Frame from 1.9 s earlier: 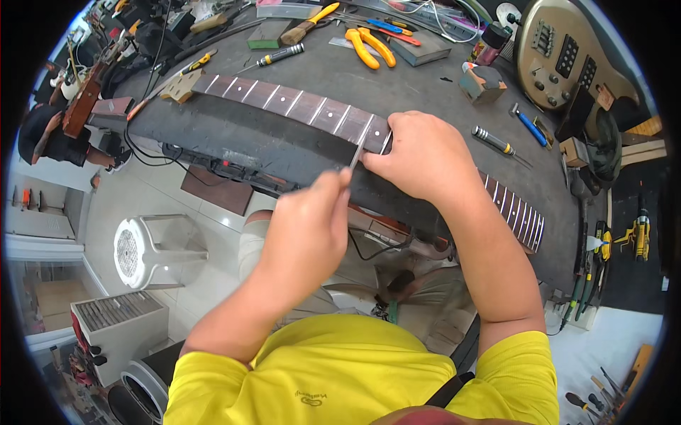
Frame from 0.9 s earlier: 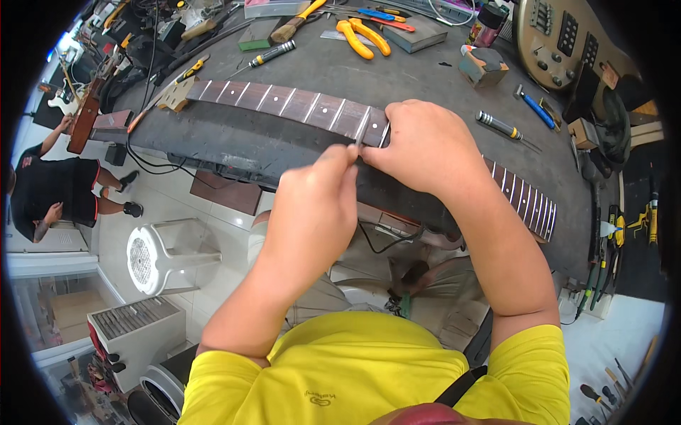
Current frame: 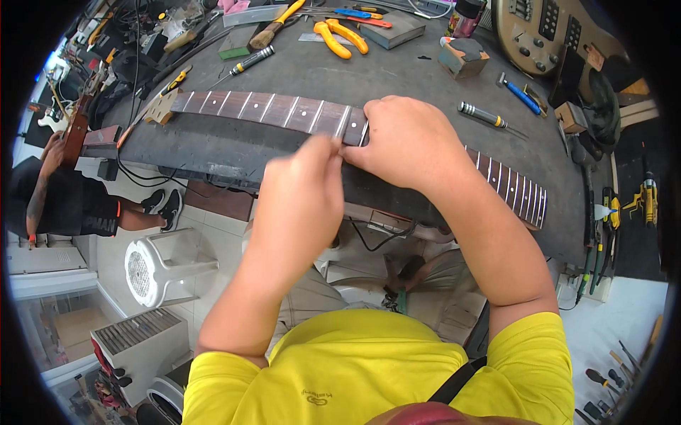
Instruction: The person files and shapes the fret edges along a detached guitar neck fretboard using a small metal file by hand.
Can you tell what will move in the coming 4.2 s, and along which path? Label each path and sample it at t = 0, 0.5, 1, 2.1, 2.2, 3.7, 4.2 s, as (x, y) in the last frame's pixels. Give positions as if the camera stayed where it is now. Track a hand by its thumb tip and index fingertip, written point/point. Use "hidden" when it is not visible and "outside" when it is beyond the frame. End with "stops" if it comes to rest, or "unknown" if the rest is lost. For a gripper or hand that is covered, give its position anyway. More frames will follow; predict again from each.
small metal file: (340, 127) (338, 120) (348, 109) (320, 155) (327, 163) (355, 129) (347, 158)
left hand: (336, 157)/(337, 154) (330, 144)/(332, 130) (338, 132)/(340, 122) (311, 193)/(311, 171) (316, 193)/(315, 170) (337, 172)/(343, 146) (334, 192)/(338, 168)
right hand: (355, 145)/(381, 135) (350, 143)/(376, 132) (357, 143)/(381, 134) (361, 149)/(388, 123) (361, 149)/(389, 123) (363, 149)/(386, 129) (364, 149)/(385, 127)

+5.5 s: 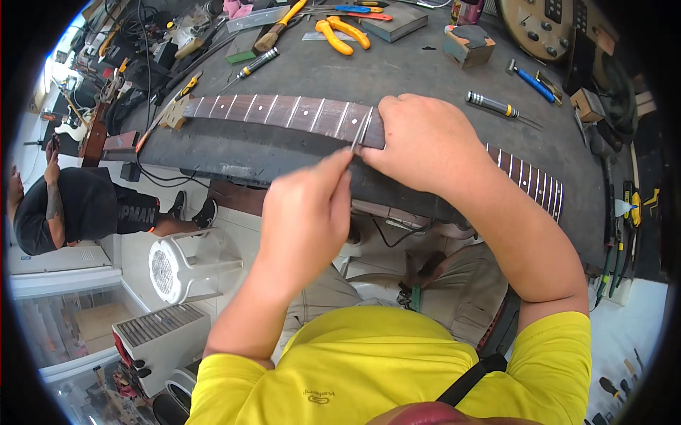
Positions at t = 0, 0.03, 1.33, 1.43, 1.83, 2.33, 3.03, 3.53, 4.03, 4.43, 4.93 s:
small metal file: (359, 136) (356, 144) (363, 129) (354, 143) (360, 128) (367, 113) (363, 117) (363, 134) (362, 159) (358, 161) (367, 117)
left hand: (346, 165)/(348, 148) (342, 173)/(345, 153) (347, 166)/(351, 147) (340, 174)/(344, 153) (345, 159)/(350, 141) (352, 148)/(355, 133) (348, 159)/(351, 139) (345, 177)/(351, 153) (348, 195)/(346, 182) (352, 190)/(347, 184) (359, 158)/(357, 156)

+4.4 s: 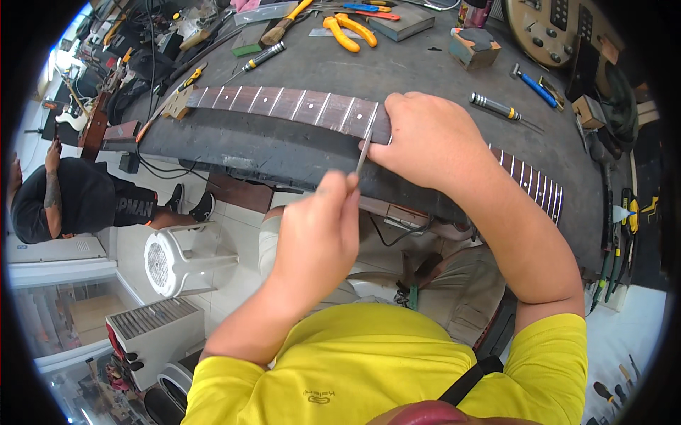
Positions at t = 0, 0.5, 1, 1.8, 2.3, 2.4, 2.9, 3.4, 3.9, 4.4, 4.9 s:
small metal file: (363, 156) (373, 113) (366, 136) (375, 123) (369, 125) (372, 115) (365, 149) (376, 119) (364, 151) (372, 121) (361, 159)
left hand: (355, 185)/(350, 178) (364, 153)/(362, 150) (364, 160)/(361, 158) (363, 154)/(362, 153) (360, 157)/(357, 152) (364, 155)/(360, 152) (361, 172)/(356, 171) (366, 155)/(363, 156) (360, 174)/(358, 176) (364, 157)/(360, 157) (358, 182)/(356, 180)

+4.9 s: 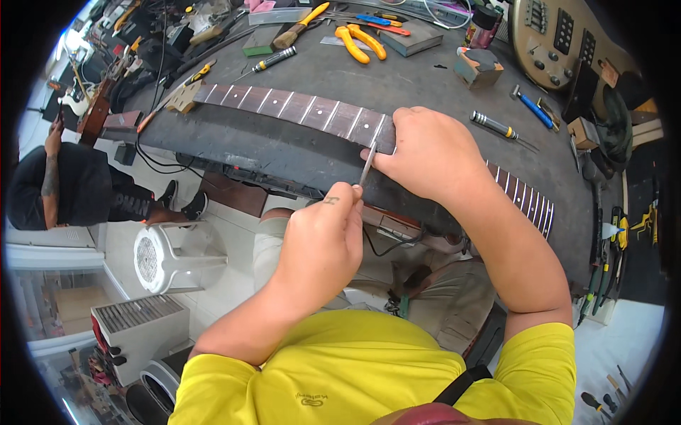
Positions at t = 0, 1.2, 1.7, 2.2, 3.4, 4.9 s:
small metal file: (367, 166) (365, 162) (365, 159) (370, 152) (383, 120) (390, 155)
left hand: (362, 188)/(360, 186) (346, 199)/(350, 175) (350, 195)/(357, 170) (351, 189)/(359, 165) (364, 159)/(375, 135) (371, 194)/(380, 173)
right hand: (381, 150)/(406, 134) (396, 171)/(442, 155) (397, 163)/(436, 155) (398, 164)/(435, 156) stops

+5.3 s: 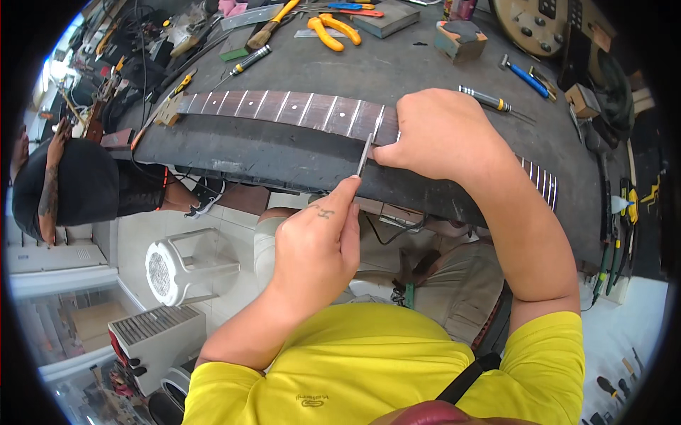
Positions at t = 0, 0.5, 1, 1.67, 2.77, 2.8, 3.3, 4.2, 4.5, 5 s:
small metal file: (363, 158) (374, 118) (365, 150) (365, 153) (376, 113) (379, 108) (369, 139) (377, 127) (378, 119) (374, 119)
left hand: (351, 198)/(358, 172) (356, 169)/(364, 144) (353, 189)/(356, 164) (352, 188)/(360, 163) (360, 155)/(363, 132) (362, 151)/(366, 127) (358, 173)/(362, 156) (362, 164)/(365, 148) (363, 162)/(369, 140) (361, 151)/(364, 130)

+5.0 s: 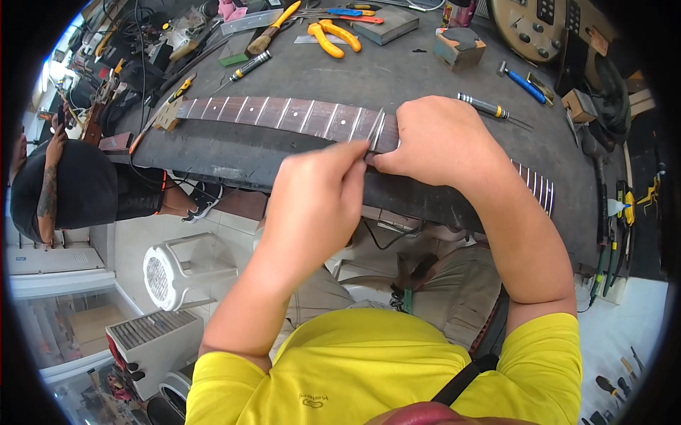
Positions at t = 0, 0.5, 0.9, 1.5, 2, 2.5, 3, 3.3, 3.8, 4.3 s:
small metal file: (375, 127) (379, 123) (378, 133) (382, 106) (346, 168) (356, 138) (350, 153) (349, 159) (354, 132) (362, 113)
left hand: (362, 160)/(364, 138) (366, 162)/(368, 142) (364, 168)/(367, 155) (367, 147)/(370, 127) (336, 213)/(334, 186) (347, 176)/(350, 155) (341, 185)/(344, 161) (343, 184)/(347, 160) (345, 164)/(350, 140) (351, 150)/(355, 128)

